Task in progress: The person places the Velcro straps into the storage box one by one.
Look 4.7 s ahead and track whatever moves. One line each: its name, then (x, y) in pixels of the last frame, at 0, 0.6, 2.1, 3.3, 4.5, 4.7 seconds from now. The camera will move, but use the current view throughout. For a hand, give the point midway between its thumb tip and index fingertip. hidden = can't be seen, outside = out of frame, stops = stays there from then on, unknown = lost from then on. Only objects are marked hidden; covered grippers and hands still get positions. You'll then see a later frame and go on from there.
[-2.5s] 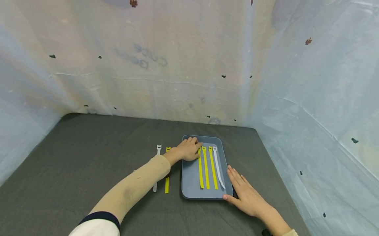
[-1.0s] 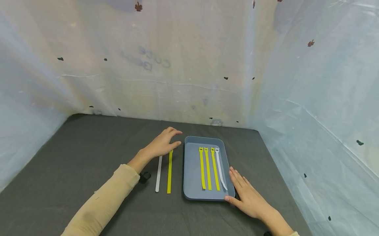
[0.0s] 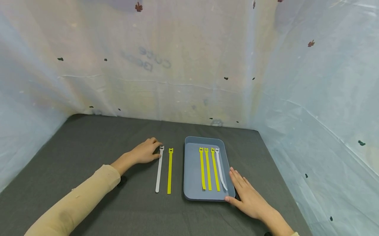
white Velcro strap: (159, 169) (159, 169) (159, 170) (161, 166) (178, 162) (184, 164)
left hand: (159, 151) (158, 152) (158, 153) (161, 146) (178, 141) (184, 143)

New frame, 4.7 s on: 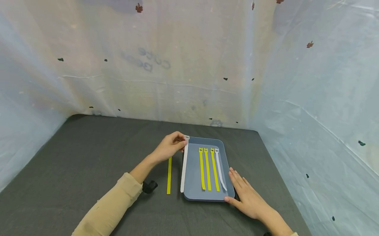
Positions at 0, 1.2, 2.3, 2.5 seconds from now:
white Velcro strap: (184, 164) (196, 169) stops
left hand: (184, 143) (198, 149) (196, 152) (195, 153)

